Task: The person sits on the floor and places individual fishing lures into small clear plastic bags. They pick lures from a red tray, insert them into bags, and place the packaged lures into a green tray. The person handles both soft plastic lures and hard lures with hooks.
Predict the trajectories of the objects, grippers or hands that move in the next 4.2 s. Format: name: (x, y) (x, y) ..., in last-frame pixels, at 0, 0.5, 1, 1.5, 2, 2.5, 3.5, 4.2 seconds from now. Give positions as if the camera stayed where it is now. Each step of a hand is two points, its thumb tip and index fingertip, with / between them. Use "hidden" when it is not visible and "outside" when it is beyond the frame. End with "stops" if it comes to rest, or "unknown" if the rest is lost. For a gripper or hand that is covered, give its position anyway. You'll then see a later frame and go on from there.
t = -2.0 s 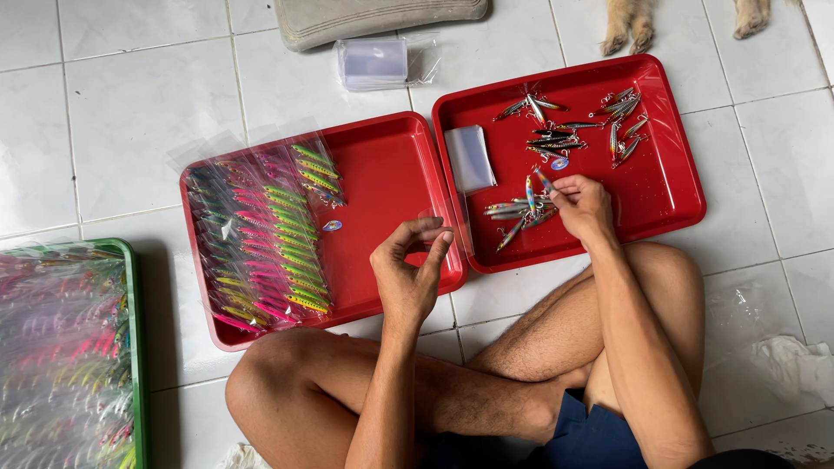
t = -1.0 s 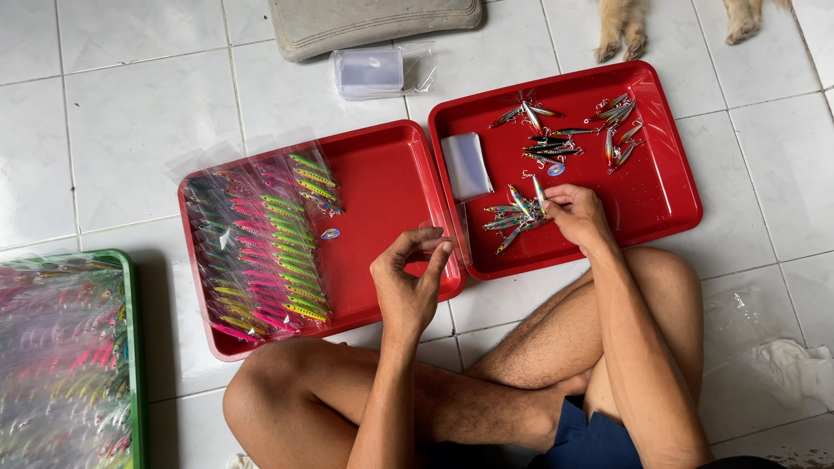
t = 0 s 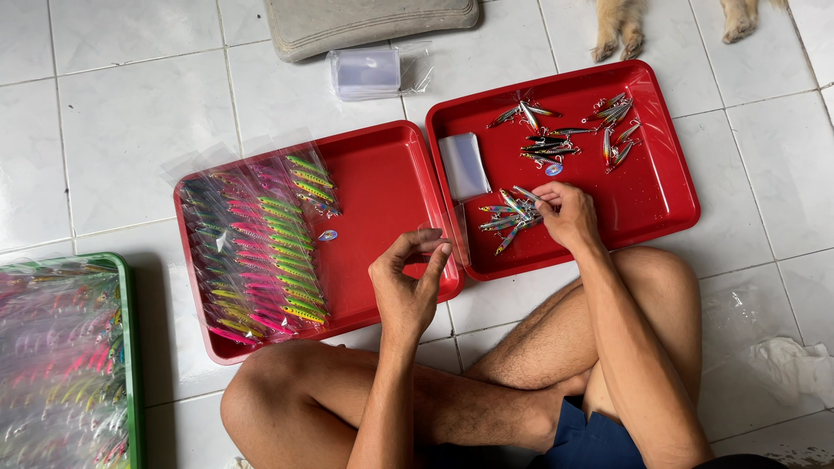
blue and silver lure with yellow head: (528, 195) (524, 189) (521, 187) (541, 174) (545, 196) (540, 210) (503, 233) (491, 246)
small clear plastic bag: (448, 241) (450, 242) (450, 241) (455, 241) (472, 255) (484, 254) (479, 258) (481, 264)
left hand: (448, 244)/(441, 233) (449, 244)/(442, 233) (449, 244)/(442, 231) (452, 245)/(444, 231) (473, 257)/(466, 241) (486, 268)/(472, 256) stops
right hand: (539, 205)/(534, 194) (534, 201)/(530, 192) (533, 199)/(530, 190) (552, 181)/(542, 175) (551, 198)/(542, 184) (549, 209)/(559, 180) (509, 231)/(517, 214) (494, 249)/(492, 231)

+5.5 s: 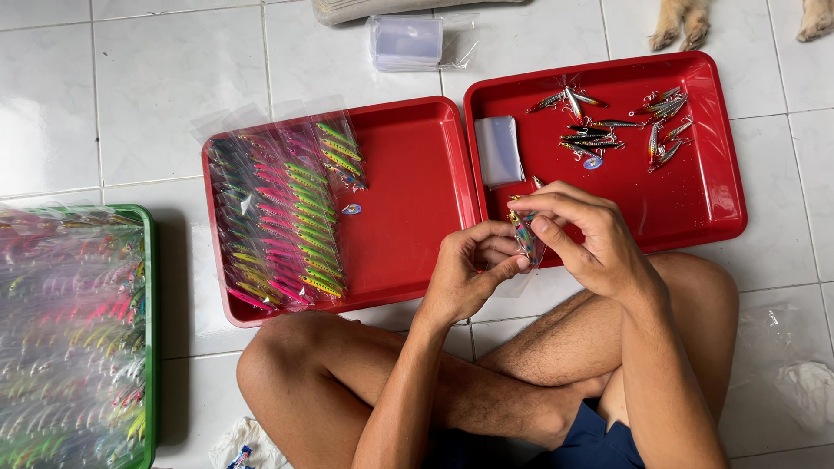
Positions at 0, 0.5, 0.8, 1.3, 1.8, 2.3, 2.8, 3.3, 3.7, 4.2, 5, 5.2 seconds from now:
blue and silver lure with yellow head: (524, 234) (522, 235) (526, 239) (522, 258) (520, 276) (516, 278) (521, 274) (507, 264) (504, 252) (500, 244) (484, 242) (487, 240)
small clear plastic bag: (517, 264) (511, 272) (509, 272) (508, 271) (506, 267) (503, 268) (510, 270) (503, 256) (498, 243) (500, 232) (477, 228) (482, 229)
left hand: (529, 263)/(525, 236) (525, 254)/(520, 229) (522, 248)/(516, 224) (520, 252)/(510, 224) (513, 247)/(500, 216) (512, 246)/(498, 212) (526, 258)/(508, 217) (508, 236)/(494, 215) (504, 227)/(496, 231) (492, 223)/(491, 227) (479, 219)/(472, 215) (469, 214)/(467, 213)
right hand: (536, 215)/(512, 203) (518, 260)/(513, 212) (521, 242)/(521, 209) (516, 233)/(514, 229) (507, 262)/(504, 243) (506, 262)/(504, 241) (524, 255)/(517, 246) (517, 236)/(520, 208) (507, 241)/(509, 197) (507, 233)/(505, 214) (490, 237)/(490, 227) (495, 233)/(495, 220)

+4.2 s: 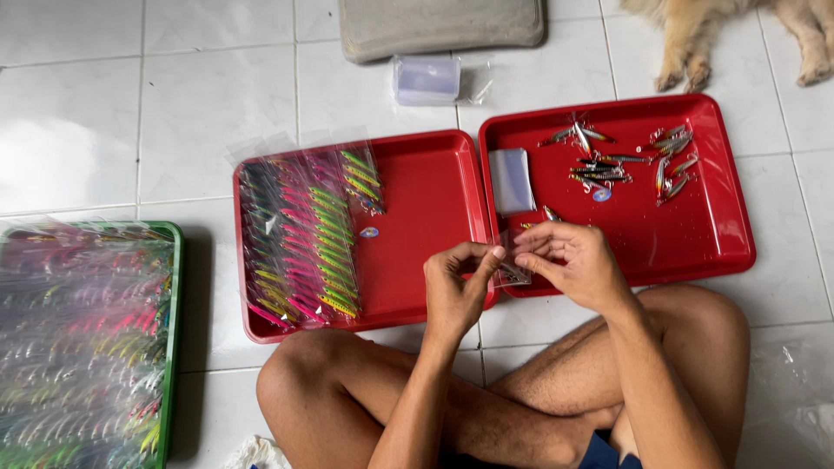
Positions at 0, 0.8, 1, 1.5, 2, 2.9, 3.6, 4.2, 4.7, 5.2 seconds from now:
blue and silver lure with yellow head: (511, 270) (495, 268) (498, 267) (497, 271) (498, 273) hidden (359, 215) stops
small clear plastic bag: (511, 258) (489, 255) (493, 256) (495, 259) (498, 263) (459, 246) (362, 204) stops
left hand: (504, 249)/(503, 253) (492, 245)/(485, 242) (482, 241)/(480, 239) (485, 243)/(478, 241) (488, 250)/(480, 249) (442, 248)/(429, 231) (462, 258)/(450, 234) (459, 258)/(448, 239) (466, 258)/(457, 235) (468, 259)/(458, 234)
right hand: (517, 260)/(516, 242) (501, 262)/(502, 253) (507, 259)/(506, 247) (498, 255)/(498, 248) (503, 256)/(504, 245) (468, 266)/(469, 250) (372, 216)/(370, 211) (365, 212)/(369, 209) (363, 226)/(375, 203) (360, 227)/(378, 199)

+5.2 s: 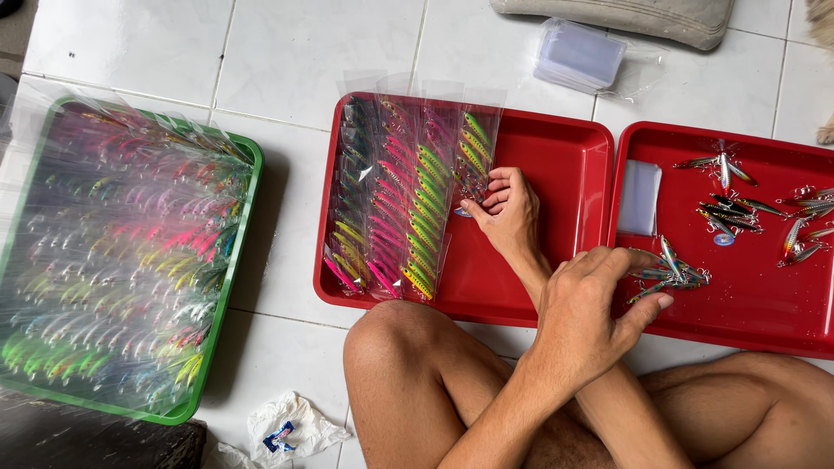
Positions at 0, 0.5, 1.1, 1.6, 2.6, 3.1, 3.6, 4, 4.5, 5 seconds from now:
small clear plastic bag: hidden hidden hidden hidden (655, 190) (655, 190) (659, 202) (673, 281) stops
blue and silver lure with yellow head: hidden hidden hidden hidden hidden hidden (656, 297) (656, 297) (654, 302) (716, 282)
left hand: (662, 296)/(651, 262) (661, 294)/(651, 263) (659, 297)/(648, 263) (659, 296)/(648, 263) (664, 297)/(652, 263) (658, 294)/(642, 262) (659, 294)/(642, 265) (640, 289)/(635, 268) stops
right hand: (464, 203)/(492, 178) (465, 200)/(493, 175) (467, 201)/(488, 162) (466, 200)/(491, 163) (467, 202)/(498, 167) (643, 183)/(646, 181) (654, 209)/(658, 203) (751, 263)/(717, 250) (673, 311)/(658, 304) (729, 287)/(722, 268)

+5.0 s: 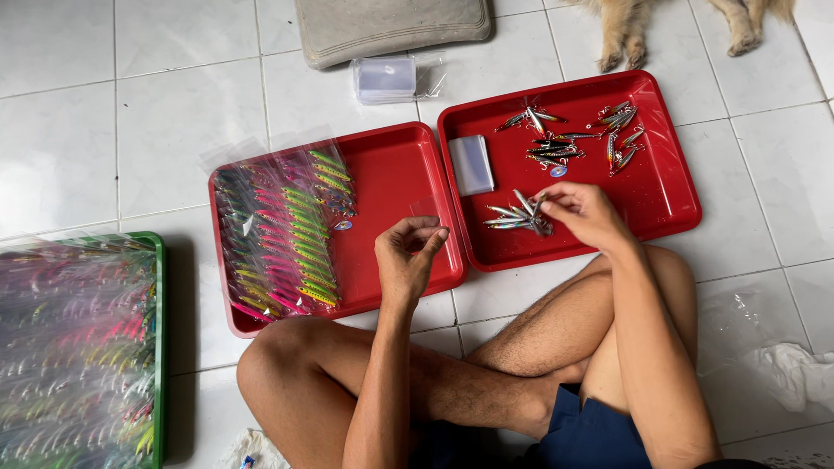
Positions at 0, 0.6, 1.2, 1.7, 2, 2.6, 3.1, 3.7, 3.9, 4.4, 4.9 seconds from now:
small clear plastic bag: (427, 219) (437, 222) (441, 223) (448, 224) (450, 223) (456, 222) (456, 223) (455, 222) (459, 226) (462, 228) (474, 246)
blue and silver lure with yellow head: (538, 208) (555, 196) (543, 197) (555, 203) (567, 203) (553, 198) (557, 197) (537, 207) (545, 201) stops
tangled bunch of silver-blue lures: (519, 216) (523, 228) (518, 215) (520, 233) (530, 216) (534, 229) (534, 229) (538, 227) (544, 227) (527, 233) (528, 229)
left hand: (448, 233)/(438, 221) (452, 235)/(445, 221) (452, 238)/(446, 222) (455, 239)/(449, 225) (457, 240)/(450, 225) (458, 241)/(453, 225) (459, 242)/(454, 226) (456, 242)/(452, 225) (457, 244)/(454, 226) (459, 245)/(457, 227) (470, 264)/(471, 243)
right hand: (542, 207)/(536, 196) (561, 192)/(560, 191) (548, 198)/(543, 191) (564, 201)/(558, 202) (572, 197)/(572, 201) (558, 195)/(559, 194) (564, 199)/(568, 193) (539, 216)/(536, 205) (548, 206)/(543, 202) (544, 202)/(546, 196) (545, 192)/(548, 189)

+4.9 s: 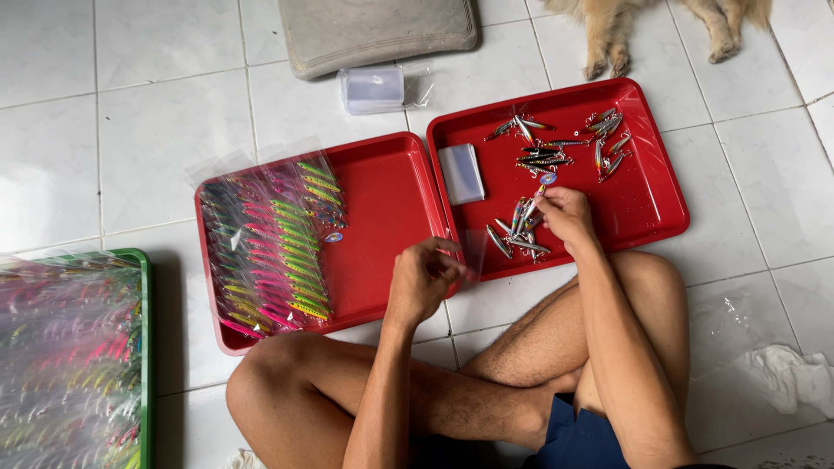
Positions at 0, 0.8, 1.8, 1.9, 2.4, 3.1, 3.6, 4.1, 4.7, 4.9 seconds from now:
small clear plastic bag: (465, 255) (559, 409) (550, 407) stops
blue and silver lure with yellow head: (533, 203) (535, 213) (548, 218) (548, 216) (531, 219) (546, 218) (543, 212) (532, 219) (524, 215) (526, 216)
left hand: (461, 273)/(462, 252) (541, 407)/(549, 379) (512, 254)/(504, 227) (515, 251)/(511, 224) (518, 221)/(516, 213) (517, 219)/(513, 203) (513, 218)/(514, 196) (508, 221)/(514, 200) (503, 213)/(506, 193) (504, 209)/(502, 192)
right hand: (535, 198)/(538, 195) (533, 223)/(530, 206) (542, 223)/(541, 219) (541, 220)/(540, 214) (536, 225)/(531, 214) (528, 221)/(521, 206) (523, 213)/(517, 208) (524, 224)/(518, 217) (516, 218)/(512, 211) (515, 218)/(511, 213)

